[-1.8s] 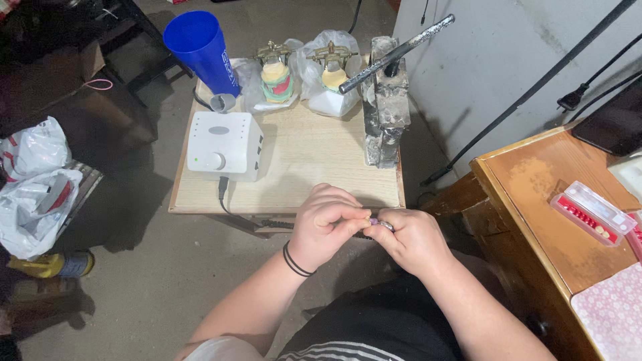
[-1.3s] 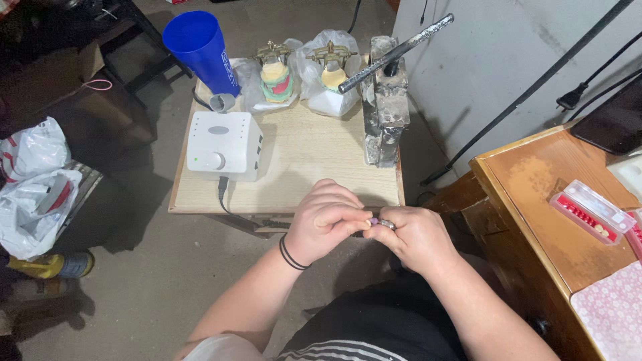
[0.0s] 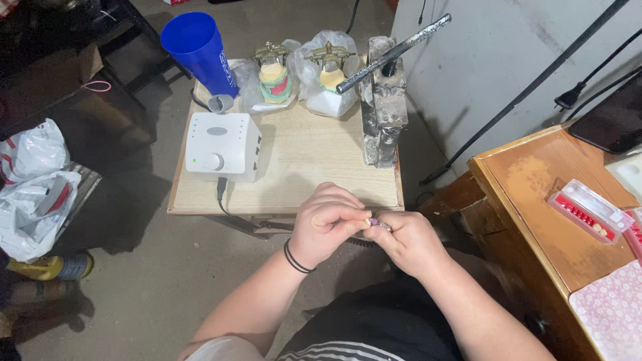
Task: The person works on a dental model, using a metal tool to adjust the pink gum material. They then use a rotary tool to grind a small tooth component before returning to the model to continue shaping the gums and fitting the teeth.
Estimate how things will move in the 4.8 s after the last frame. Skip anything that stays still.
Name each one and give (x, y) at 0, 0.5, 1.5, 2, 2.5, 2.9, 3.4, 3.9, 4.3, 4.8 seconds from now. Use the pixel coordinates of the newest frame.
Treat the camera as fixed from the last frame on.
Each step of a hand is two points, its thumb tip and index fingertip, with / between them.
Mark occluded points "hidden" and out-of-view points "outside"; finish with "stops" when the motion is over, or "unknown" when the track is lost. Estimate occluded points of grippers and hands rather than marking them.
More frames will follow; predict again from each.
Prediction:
rotary handpiece with purple bur: (387, 227) (387, 226) (389, 225) (389, 225) (390, 224) (387, 225) (387, 225) (400, 225) (407, 233) (411, 235)
small artificial tooth: (367, 221) (368, 219) (368, 222) (367, 221) (368, 219) (367, 220) (368, 219) (369, 215) (375, 221) (380, 223)
right hand: (365, 222)/(381, 239) (366, 221)/(384, 235) (366, 227)/(387, 233) (367, 227)/(388, 232) (364, 224)/(380, 235) (365, 222)/(379, 235) (368, 223)/(380, 237) (378, 217)/(376, 226) (376, 223)/(379, 227) (383, 229)/(381, 227)

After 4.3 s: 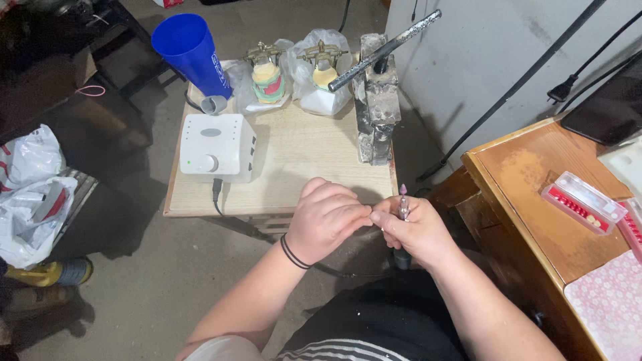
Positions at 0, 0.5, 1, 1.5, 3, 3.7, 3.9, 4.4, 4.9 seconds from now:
rotary handpiece with purple bur: (402, 226) (406, 228) (402, 216) (404, 208) (281, 159) (328, 165) stops
left hand: (373, 218)/(370, 210) (376, 219)/(375, 211) (368, 219)/(364, 214) (247, 175)/(255, 175) (286, 185)/(283, 185) (476, 217)/(471, 211) outside outside outside
right hand: (373, 218)/(375, 222) (380, 224)/(378, 222) (383, 219)/(391, 214) (379, 214)/(396, 200) (427, 260)/(393, 224) outside outside outside outside

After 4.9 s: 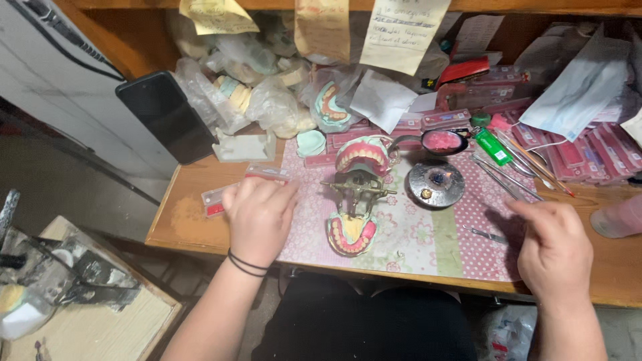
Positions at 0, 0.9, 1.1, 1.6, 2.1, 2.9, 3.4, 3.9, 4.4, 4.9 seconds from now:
articulator with denture models: (357, 193) (360, 199) (363, 200) (365, 204) (365, 227) (360, 238) (359, 245) stops
metal wax carving tool: (514, 196) (505, 191) (496, 190) (497, 189) (516, 176) (511, 182) (460, 201) (470, 204) (514, 165) (503, 186)
left hand: (296, 194)/(298, 185) (366, 172)/(365, 145) (365, 171)/(358, 146) (370, 168)/(362, 143) (381, 177)/(377, 158) (383, 188)/(385, 174) (384, 197)/(388, 177) (386, 198)/(390, 181) (383, 199)/(384, 175) (384, 198)/(385, 175)
right hand: (535, 227)/(511, 203) (510, 185)/(491, 183) (507, 183)/(488, 185) (512, 183)/(492, 183) (531, 169)/(511, 171) (529, 175)/(510, 178) (472, 207)/(459, 201) (482, 208)/(467, 204) (524, 156)/(505, 159) (521, 180)/(499, 181)

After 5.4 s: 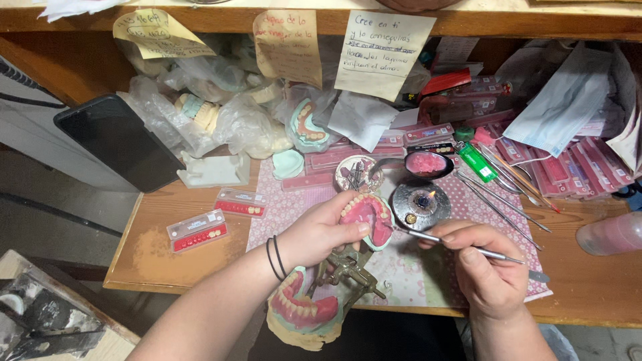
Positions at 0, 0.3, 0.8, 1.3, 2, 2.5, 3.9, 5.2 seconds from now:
metal wax carving tool: (459, 246) (459, 244) (462, 244) (477, 240) (514, 205) (464, 249) (463, 254) (493, 255)
right hand: (465, 254)/(447, 244) (471, 253)/(452, 245) (472, 253)/(454, 244) (481, 248)/(464, 236) (523, 200)/(502, 193) (476, 261)/(457, 245) (472, 265)/(453, 251) (490, 259)/(473, 248)

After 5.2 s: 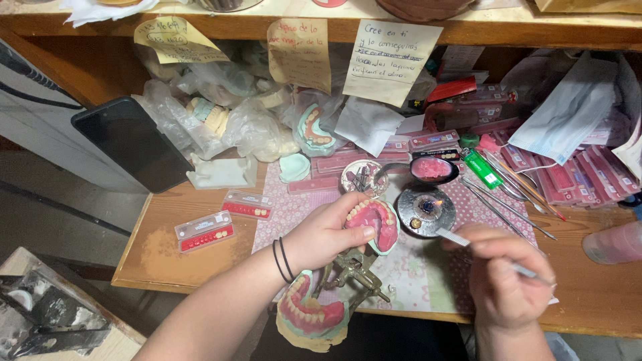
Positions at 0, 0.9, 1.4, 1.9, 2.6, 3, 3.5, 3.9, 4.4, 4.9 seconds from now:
articulator with denture models: (347, 269) (345, 270) (346, 269) (345, 269) (345, 270) (345, 268) (347, 263) (352, 246) (339, 226) (231, 224)
metal wax carving tool: (497, 259) (498, 239) (460, 258) (465, 253) (480, 254) (509, 213) (523, 217) (516, 225) (477, 232) (486, 237)
left hand: (373, 230)/(375, 197) (371, 231)/(374, 201) (372, 232)/(374, 197) (372, 232)/(375, 200) (374, 233)/(375, 201) (371, 231)/(375, 200) (369, 222)/(368, 203) (359, 204)/(353, 183) (335, 184)/(325, 158) (208, 191)/(191, 166)
right hand: (494, 263)/(477, 252) (504, 241)/(483, 230) (467, 267)/(447, 255) (476, 264)/(458, 252) (484, 260)/(466, 247) (516, 209)/(502, 202) (534, 214)/(517, 207) (513, 240)/(516, 221) (489, 238)/(482, 232) (416, 292)/(412, 271)

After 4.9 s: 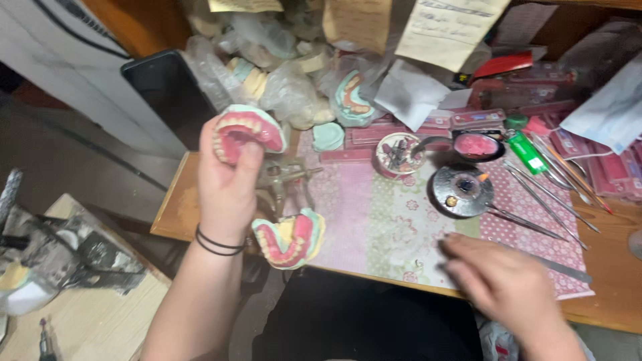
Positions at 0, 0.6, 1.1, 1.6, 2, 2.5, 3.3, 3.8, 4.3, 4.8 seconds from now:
articulator with denture models: (273, 180) (162, 217) (154, 217) (206, 203) (302, 202) (374, 210) stops
left hand: (254, 144)/(238, 119) (118, 187)/(97, 167) (110, 188)/(86, 168) (183, 171)/(160, 151) (284, 180)/(267, 159) (359, 180)/(350, 162) (364, 180)/(355, 165) (365, 184)/(357, 172) stops
right hand: (446, 268)/(444, 247) (274, 293)/(296, 216) (292, 217)/(282, 213) (312, 201)/(309, 198) (360, 172)/(358, 166) (399, 173)/(402, 157) (371, 185)/(377, 173) (372, 185)/(376, 175) (375, 183)/(377, 172) (378, 183)/(379, 179)

